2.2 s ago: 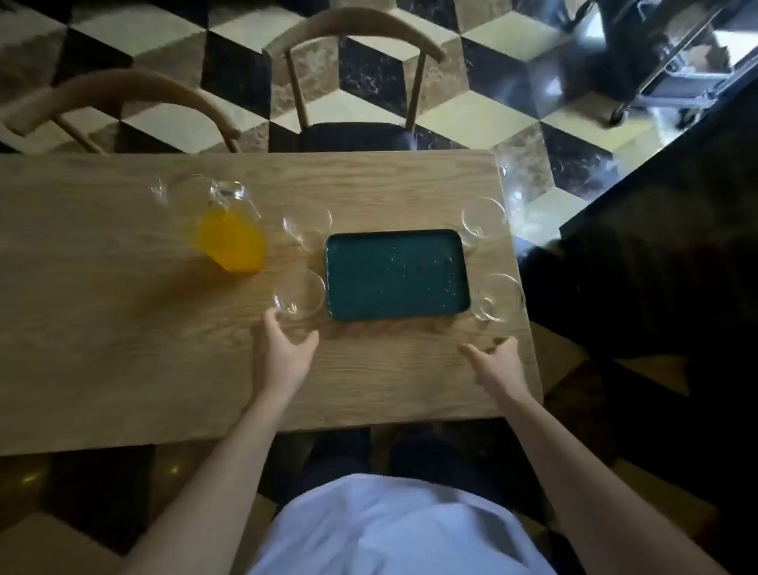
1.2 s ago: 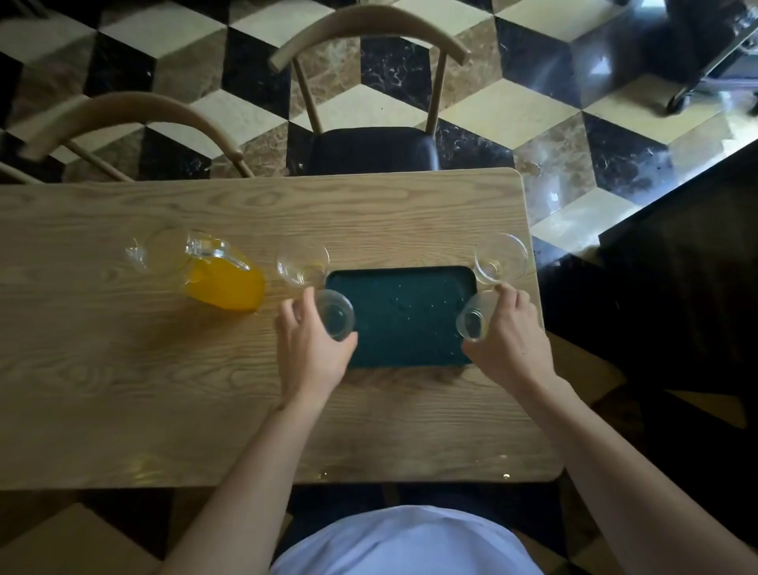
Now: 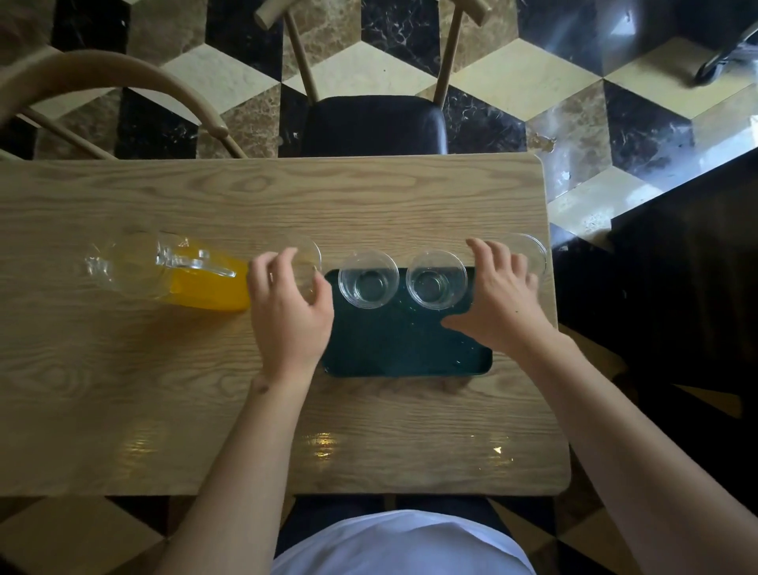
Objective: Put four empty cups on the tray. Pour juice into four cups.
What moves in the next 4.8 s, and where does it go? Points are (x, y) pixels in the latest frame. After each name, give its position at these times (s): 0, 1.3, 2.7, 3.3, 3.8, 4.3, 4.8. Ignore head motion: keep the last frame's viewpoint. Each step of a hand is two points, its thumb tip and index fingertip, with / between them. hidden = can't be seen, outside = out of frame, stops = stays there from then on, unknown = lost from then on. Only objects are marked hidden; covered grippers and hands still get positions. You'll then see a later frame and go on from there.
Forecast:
clear plastic cup: (296, 266) (322, 321) (376, 355) stops
clear plastic cup: (519, 260) (491, 336) (442, 360) hidden hidden (441, 361) (441, 361)
ribbed glass pitcher: (178, 272) (178, 272) (178, 272) (178, 272) (158, 281) (171, 257) (370, 315)
left hand: (315, 272)/(292, 253) (358, 334)/(286, 290) (404, 379)/(364, 326) (193, 342)/(188, 326) (104, 312)/(144, 291) (82, 298)/(148, 268) (256, 308)/(341, 294)
right hand: (444, 320)/(472, 238) (462, 356)/(516, 300) (417, 392)/(455, 320) (223, 293)/(238, 253) (138, 282)/(149, 283) (46, 277)/(104, 271) (356, 415)/(320, 387)

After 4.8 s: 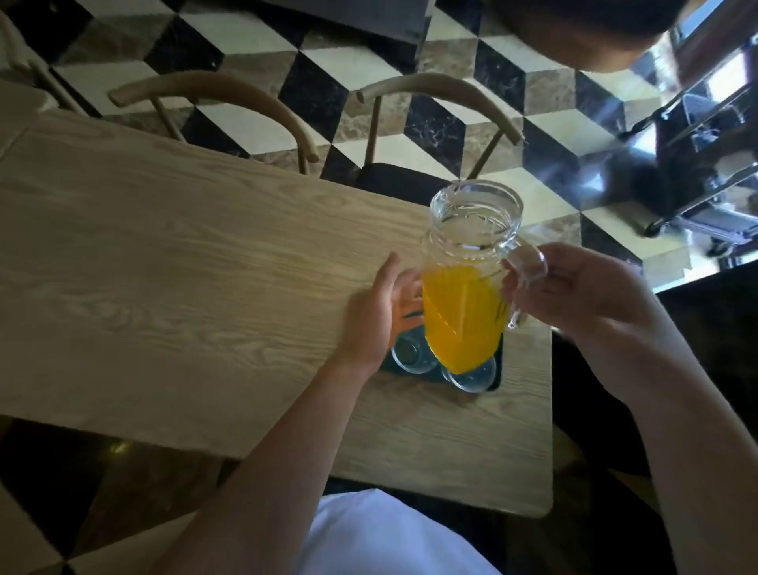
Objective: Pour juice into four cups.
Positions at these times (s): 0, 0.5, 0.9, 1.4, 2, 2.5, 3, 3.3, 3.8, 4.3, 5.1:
ribbed glass pitcher: (468, 282) (547, 408) (530, 446) (522, 457) (530, 457) (532, 458) (537, 460) (540, 460) (540, 457) (533, 453) (540, 386)
left hand: (399, 254)/(436, 271) (479, 382)/(516, 393) (471, 421)/(502, 435) (466, 439)/(501, 451) (474, 443)/(511, 453) (476, 445)/(513, 454) (482, 446)/(517, 454) (484, 446)/(520, 454) (482, 445)/(517, 454) (481, 442)/(515, 450) (493, 388)/(521, 388)
right hand: (505, 301)/(496, 273) (606, 413)/(601, 405) (565, 431)/(555, 422) (540, 423)/(532, 418) (535, 408)/(532, 412) (534, 407)/(530, 413) (535, 404)/(532, 410) (535, 401)/(533, 409) (532, 398)/(532, 407) (529, 395)/(527, 405) (587, 381)/(577, 376)

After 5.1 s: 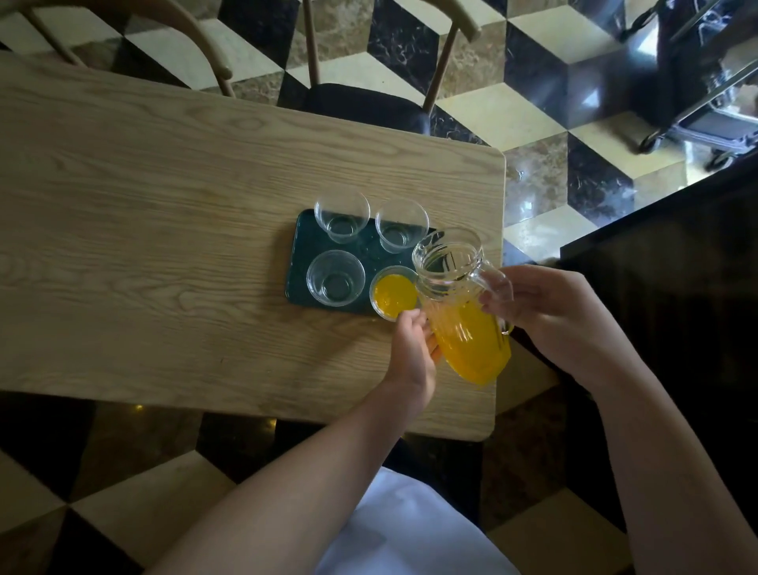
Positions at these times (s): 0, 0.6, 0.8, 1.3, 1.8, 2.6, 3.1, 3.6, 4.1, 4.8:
ribbed glass pitcher: (463, 308) (488, 282) (491, 278) (486, 275) (487, 275) (490, 272) (487, 270) (479, 259) (450, 241) (410, 259)
left hand: (417, 315)/(448, 313) (446, 293)/(470, 286) (448, 291)/(476, 281) (448, 290)/(477, 279) (447, 290)/(478, 278) (449, 290)/(477, 279) (444, 288)/(474, 278) (435, 277)/(465, 268) (403, 260)/(431, 253) (371, 272)/(400, 271)
right hand: (486, 293)/(478, 289) (474, 230)/(474, 236) (468, 227)/(468, 231) (457, 220)/(458, 227) (453, 217)/(456, 225) (446, 214)/(452, 224) (447, 207)/(450, 217) (455, 188)/(452, 197) (456, 169)/(452, 175) (388, 185)/(389, 195)

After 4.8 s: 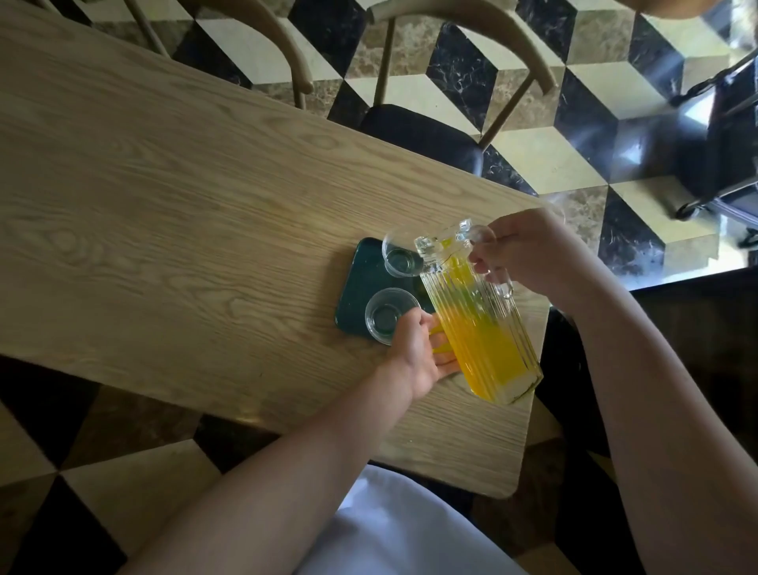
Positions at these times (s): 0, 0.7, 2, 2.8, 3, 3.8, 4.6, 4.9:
ribbed glass pitcher: (478, 318) (467, 328) (467, 320) (472, 303) (468, 296) (457, 330) (440, 408) (448, 424)
left hand: (432, 320)/(457, 320) (427, 331)/(454, 333) (428, 327)/(439, 331) (430, 308)/(452, 307) (426, 299)/(447, 295) (402, 328)/(439, 322) (400, 393)/(431, 395) (406, 403)/(436, 408)
right hand: (477, 247)/(476, 257) (456, 250)/(457, 265) (448, 239)/(449, 254) (456, 216)/(457, 229) (467, 213)/(465, 223) (493, 319)/(490, 288) (444, 377)/(432, 367) (437, 362)/(435, 378)

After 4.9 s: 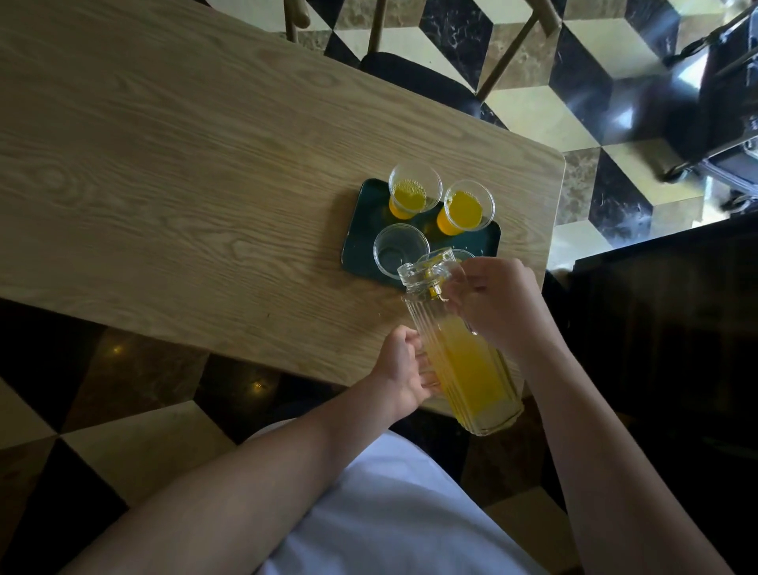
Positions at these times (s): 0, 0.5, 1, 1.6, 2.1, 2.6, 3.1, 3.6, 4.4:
ribbed glass pitcher: (459, 346) (465, 340) (471, 338) (475, 336) (479, 318) (481, 306) (470, 306) (320, 209) (243, 89)
left hand: (416, 335)/(445, 338) (423, 336)/(451, 341) (429, 338)/(457, 338) (433, 339)/(462, 339) (437, 323)/(474, 326) (439, 313)/(483, 319) (403, 304)/(443, 311) (249, 212)/(298, 214) (187, 89)/(215, 98)
right hand: (452, 281)/(450, 297) (444, 267)/(447, 284) (444, 259)/(445, 277) (443, 251)/(443, 270) (431, 231)/(440, 252) (415, 224)/(428, 242) (426, 205)/(436, 224) (330, 151)/(326, 140) (287, 89)/(268, 66)

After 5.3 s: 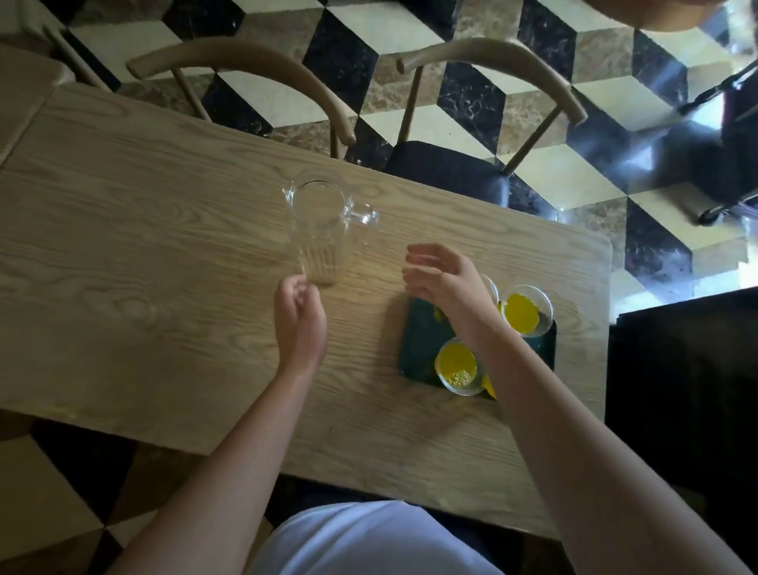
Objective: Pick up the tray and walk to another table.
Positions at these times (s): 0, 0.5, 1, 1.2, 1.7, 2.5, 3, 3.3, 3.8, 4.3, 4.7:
clear plastic cup: (483, 293) (483, 293) (483, 293) (483, 293) (483, 293) (481, 311) (529, 247) (596, 167) outside hidden hidden
clear plastic cup: (525, 312) (525, 312) (525, 312) (525, 312) (525, 312) (531, 321) (597, 256) (687, 185) outside outside hidden
clear plastic cup: (461, 365) (461, 365) (461, 365) (461, 365) (461, 365) (463, 384) (505, 342) (565, 298) (724, 156) outside hidden
clear plastic cup: (491, 385) (491, 385) (491, 385) (491, 385) (491, 385) (524, 405) (594, 366) (687, 330) outside outside hidden
dark green tray: (477, 346) (477, 346) (477, 346) (477, 346) (482, 346) (493, 361) (548, 324) (614, 288) outside outside hidden
left hand: (313, 285)/(313, 281) (402, 390)/(411, 388) (420, 327)/(411, 291) (421, 332)/(417, 288) (410, 334)/(412, 294) (408, 361)/(411, 311) (433, 313)/(434, 256) (461, 261)/(469, 185) (473, 154)/(513, 45) outside unknown
right hand: (405, 277)/(405, 253) (536, 398)/(533, 385) (558, 376)/(569, 357) (555, 368)/(566, 338) (551, 375)/(560, 335) (571, 389)/(575, 342) (643, 349)/(651, 293) (737, 323)/(743, 251) outside outside unknown

